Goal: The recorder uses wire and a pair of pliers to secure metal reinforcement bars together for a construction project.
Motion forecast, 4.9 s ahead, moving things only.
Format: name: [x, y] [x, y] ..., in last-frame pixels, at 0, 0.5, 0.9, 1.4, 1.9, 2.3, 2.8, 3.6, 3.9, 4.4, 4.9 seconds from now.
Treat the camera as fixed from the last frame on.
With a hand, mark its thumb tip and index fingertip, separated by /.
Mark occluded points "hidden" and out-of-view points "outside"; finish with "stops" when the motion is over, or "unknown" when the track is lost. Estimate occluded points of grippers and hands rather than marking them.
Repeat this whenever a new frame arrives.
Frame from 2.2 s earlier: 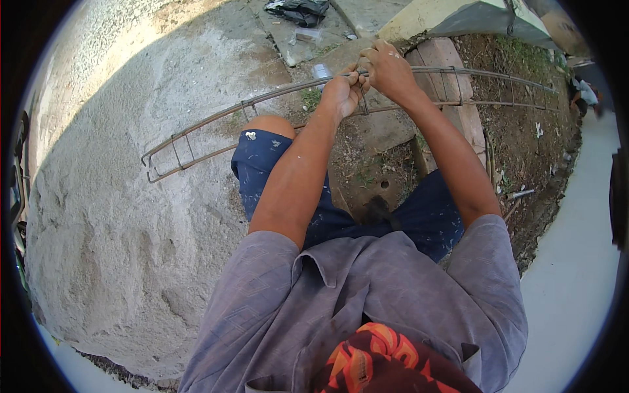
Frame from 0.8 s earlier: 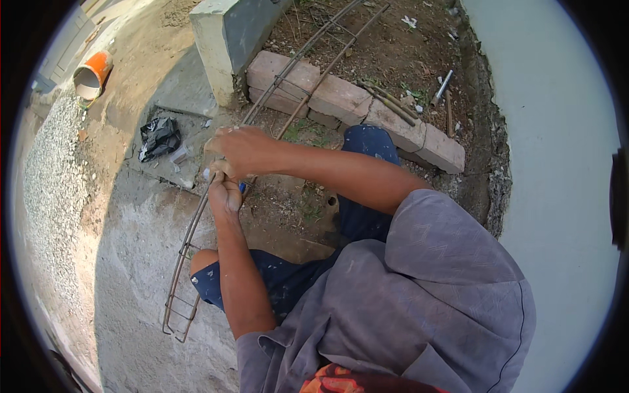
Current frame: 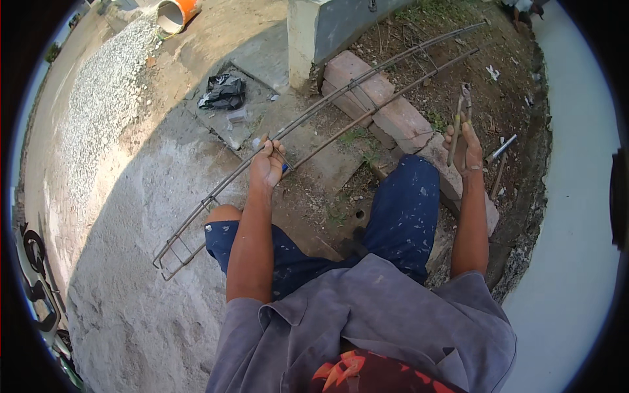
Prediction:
long-handled pincer pliers: [461, 120] [254, 116] [238, 120] [261, 125] [269, 128] [253, 139] [236, 131] [236, 120] [248, 126] [300, 130] [472, 160]
left hand: [267, 143]/[266, 135] [277, 136]/[278, 131] [281, 136]/[282, 132] [281, 136]/[281, 130] [284, 139]/[282, 130] [288, 141]/[289, 140] [298, 106]/[279, 100] [298, 93]/[288, 91] [304, 107]/[293, 103] [251, 111]/[246, 107] [250, 136]/[248, 134]
right hand: [465, 124]/[457, 113] [306, 77]/[276, 82] [285, 93]/[261, 106] [306, 96]/[298, 91] [323, 109]/[318, 99] [307, 117]/[286, 107] [288, 105]/[291, 93] [278, 81]/[264, 78] [288, 92]/[284, 86] [350, 130]/[364, 125] [466, 170]/[473, 166]

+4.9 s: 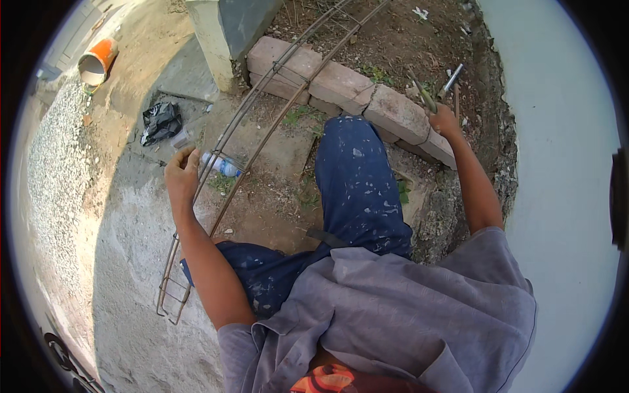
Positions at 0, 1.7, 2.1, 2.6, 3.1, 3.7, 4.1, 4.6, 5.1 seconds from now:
long rebar cage with stirrups: [228, 162] [228, 162] [228, 162] [236, 152] [231, 155] [227, 128] [231, 132] [237, 125] [232, 132]
long-handled pincer pliers: [428, 99] [409, 113] stops
thin tie wire: hidden [191, 213] [190, 231] hidden hidden hidden [247, 167] [227, 160] [221, 167]
left hand: [195, 151]/[193, 149] [163, 226]/[167, 218] [178, 255]/[179, 253] [200, 241]/[201, 238] [195, 241]/[197, 242] [212, 160]/[212, 168] [215, 167]/[217, 177] [212, 153]/[205, 165] [208, 158]/[210, 166]
right hand: [425, 111]/[431, 105] [225, 194]/[212, 191] [213, 214]/[208, 210] [228, 148]/[225, 143] [229, 155]/[225, 153] [268, 76]/[265, 75] [268, 161]/[262, 160] [236, 165]/[232, 166] [230, 173]/[226, 171]

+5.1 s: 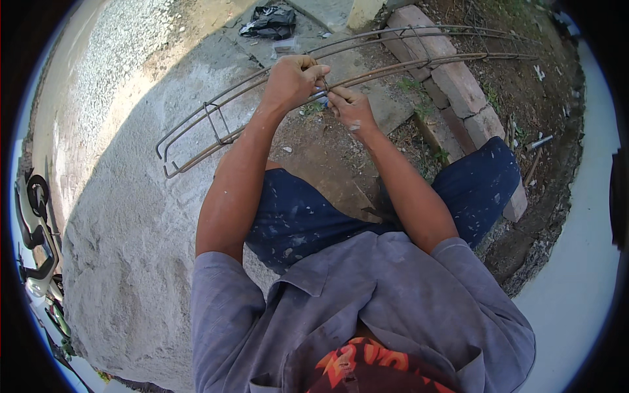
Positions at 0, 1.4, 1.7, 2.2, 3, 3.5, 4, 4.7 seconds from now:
long rebar cage with stirrups: [359, 60] [349, 63] [344, 63] [344, 62] [344, 62] [354, 62] [350, 66] [358, 62]
long-handled pincer pliers: [511, 133] [511, 133] [511, 133] [511, 133] [511, 133] [511, 133] [511, 141] [387, 119]
thin tie wire: [326, 84] [325, 92] [324, 90] [362, 136] [319, 166] [341, 119] [431, 138] [419, 170]
left hand: [326, 67]/[320, 76] [315, 93]/[315, 94] [323, 83]/[324, 87] [335, 103]/[332, 96] [332, 76]/[333, 91] [325, 83]/[315, 98] [328, 86]/[315, 100] [338, 80]/[327, 97]
right hand: [329, 96]/[324, 92] [327, 93]/[329, 92] [325, 93]/[331, 96] [327, 85]/[331, 99] [336, 94]/[347, 99] [374, 138]/[370, 139] [504, 145]/[513, 134] [409, 128]/[383, 99]

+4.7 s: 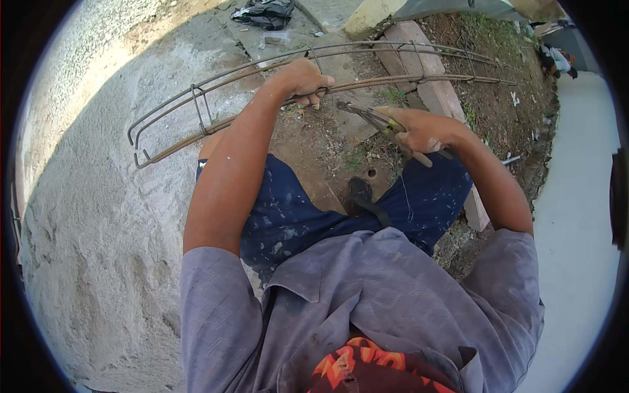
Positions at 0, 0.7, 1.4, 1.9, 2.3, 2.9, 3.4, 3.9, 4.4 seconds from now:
long rebar cage with stirrups: [354, 65] [347, 66] [368, 58] [349, 65] [351, 64] [353, 65] [355, 64] [352, 65] [347, 66]
long-handled pincer pliers: [387, 125] [448, 98] [532, 175] [386, 116] [372, 111] [349, 141] [357, 137] [365, 129] [373, 120]
thin tie wire: [401, 177] [395, 136] [473, 115] [347, 93] [334, 96] [329, 93] stops
left hand: [333, 80]/[318, 95] [333, 98]/[318, 97] [474, 92]/[465, 69] [325, 69]/[306, 85] [331, 76]/[314, 93] stops
right hand: [402, 136]/[377, 105] [444, 106]/[437, 79] [543, 168]/[554, 167] [398, 130]/[381, 100] [378, 126]/[363, 99] [332, 163]/[334, 143] [363, 144]/[352, 143] [365, 154]/[368, 133] [385, 144]/[378, 103]

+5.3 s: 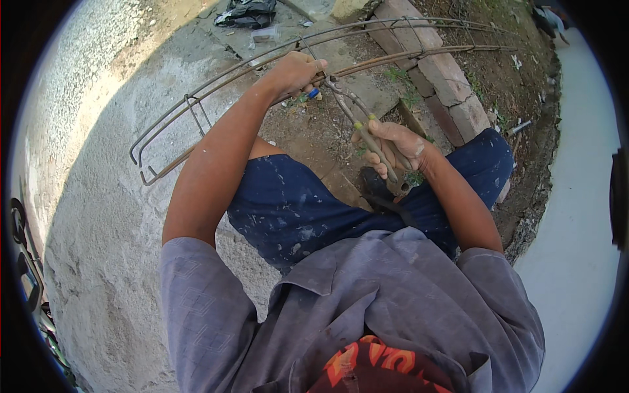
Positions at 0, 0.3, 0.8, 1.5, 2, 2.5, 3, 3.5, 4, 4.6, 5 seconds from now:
long rebar cage with stirrups: [346, 51] [344, 52] [346, 52] [336, 56] [325, 59] stops
long-handled pincer pliers: [364, 122] [378, 103] [361, 124] [356, 133] [395, 130] [449, 141] [481, 111] [489, 115] stops
thin tie wire: [328, 82] [327, 80] [327, 84] [329, 88] [369, 86] [428, 79] [414, 63] [418, 49] [327, 40] [299, 41] [299, 44]
left hand: [327, 62]/[314, 82] [325, 61]/[311, 81] [326, 63]/[313, 82] [325, 78]/[311, 97] [370, 74]/[376, 82] [442, 89]/[439, 95] [407, 59]/[403, 66] [411, 52]/[402, 54] [322, 47]/[323, 58] [276, 40]/[284, 46] [272, 38]/[282, 35]
right hand: [372, 134]/[364, 134] [374, 139]/[378, 108] [361, 149]/[363, 129] [365, 132]/[342, 143] [408, 144]/[396, 144] [472, 164]/[449, 143] [477, 122]/[480, 106] [437, 55]/[427, 34] [362, 40]/[344, 32] [333, 43]/[317, 33] [324, 48]/[309, 40]

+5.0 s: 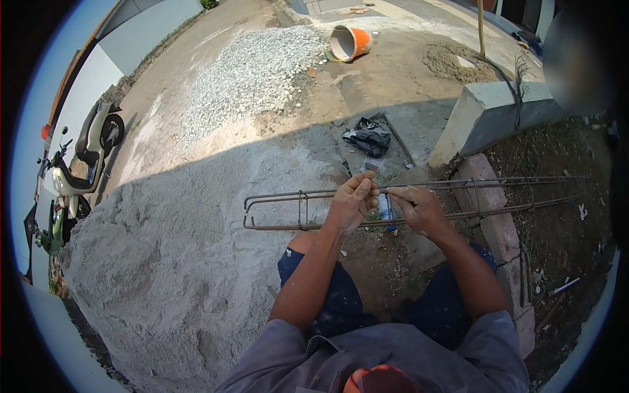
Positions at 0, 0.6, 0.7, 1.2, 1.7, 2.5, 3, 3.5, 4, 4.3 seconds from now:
thin tie wire: [381, 190] [373, 182] [370, 185] [402, 170] [401, 192] [389, 185] [384, 185] [387, 192] [384, 188] [383, 187]
left hand: [365, 180]/[374, 179] [361, 171]/[367, 168] [356, 168]/[362, 165] [378, 174]/[377, 167] [385, 187]/[384, 181] [386, 167]/[385, 175] [377, 161]/[380, 169] [382, 199]/[382, 194] [380, 187]/[374, 178] [380, 187]/[377, 182]
right hand: [395, 198]/[389, 189] [390, 196]/[382, 186] [389, 198]/[382, 188] [435, 179]/[430, 168] [416, 205]/[410, 200] [392, 192]/[388, 192] [389, 195]/[383, 193] stops

